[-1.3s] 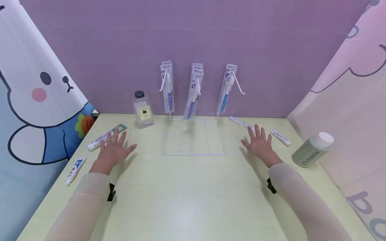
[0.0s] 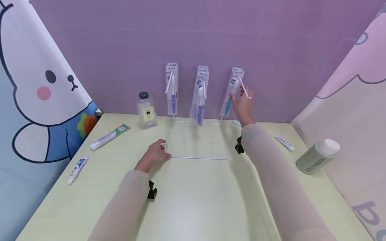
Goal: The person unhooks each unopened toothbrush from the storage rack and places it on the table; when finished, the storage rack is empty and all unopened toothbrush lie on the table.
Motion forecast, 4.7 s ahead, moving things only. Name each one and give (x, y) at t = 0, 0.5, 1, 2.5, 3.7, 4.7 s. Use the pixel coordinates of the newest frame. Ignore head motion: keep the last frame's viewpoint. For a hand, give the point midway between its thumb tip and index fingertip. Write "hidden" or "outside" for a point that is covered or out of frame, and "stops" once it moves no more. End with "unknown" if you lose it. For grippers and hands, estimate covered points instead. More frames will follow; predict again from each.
packaged blue toothbrush: (231, 94) (230, 95) (241, 98) (238, 151) (236, 154) (236, 154)
packaged purple toothbrush: hidden hidden (230, 91) (230, 91) (230, 90) (244, 98)
right hand: (235, 90) (236, 88) (246, 88) (238, 139) (234, 88) (249, 88)

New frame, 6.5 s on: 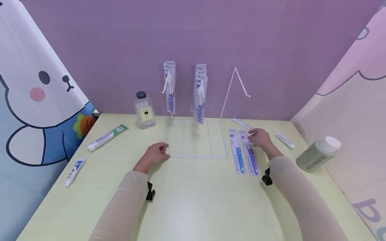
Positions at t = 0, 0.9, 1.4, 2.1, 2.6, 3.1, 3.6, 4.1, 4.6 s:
packaged purple toothbrush: (200, 100) (200, 100) (200, 101) (222, 131) (229, 174) (229, 194) stops
right hand: (248, 135) (204, 95) (202, 91) (225, 114) (231, 151) (228, 169) (229, 168) (218, 128) (206, 94)

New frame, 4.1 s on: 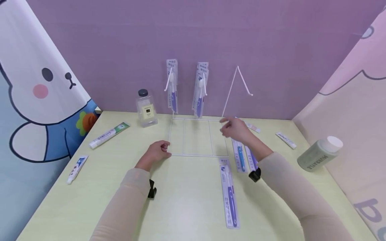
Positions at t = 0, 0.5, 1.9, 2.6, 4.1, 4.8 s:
packaged purple toothbrush: (200, 94) (200, 94) (210, 100) (212, 157) (213, 193) (213, 195)
right hand: (220, 127) (208, 93) (214, 87) (216, 135) (215, 167) (209, 119)

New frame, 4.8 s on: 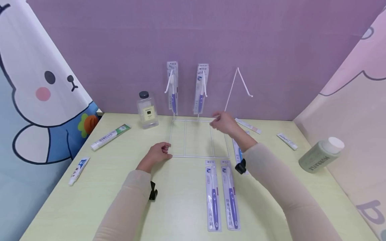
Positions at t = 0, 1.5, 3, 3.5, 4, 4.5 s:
packaged purple toothbrush: (200, 91) (200, 92) (202, 162) (199, 187) (199, 193) (199, 195)
right hand: (210, 121) (203, 84) (205, 141) (202, 163) (201, 168) (202, 166)

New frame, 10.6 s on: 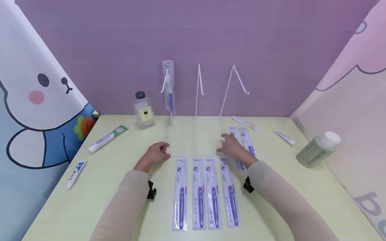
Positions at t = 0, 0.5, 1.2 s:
left hand: (168, 151) (165, 124) (166, 94)

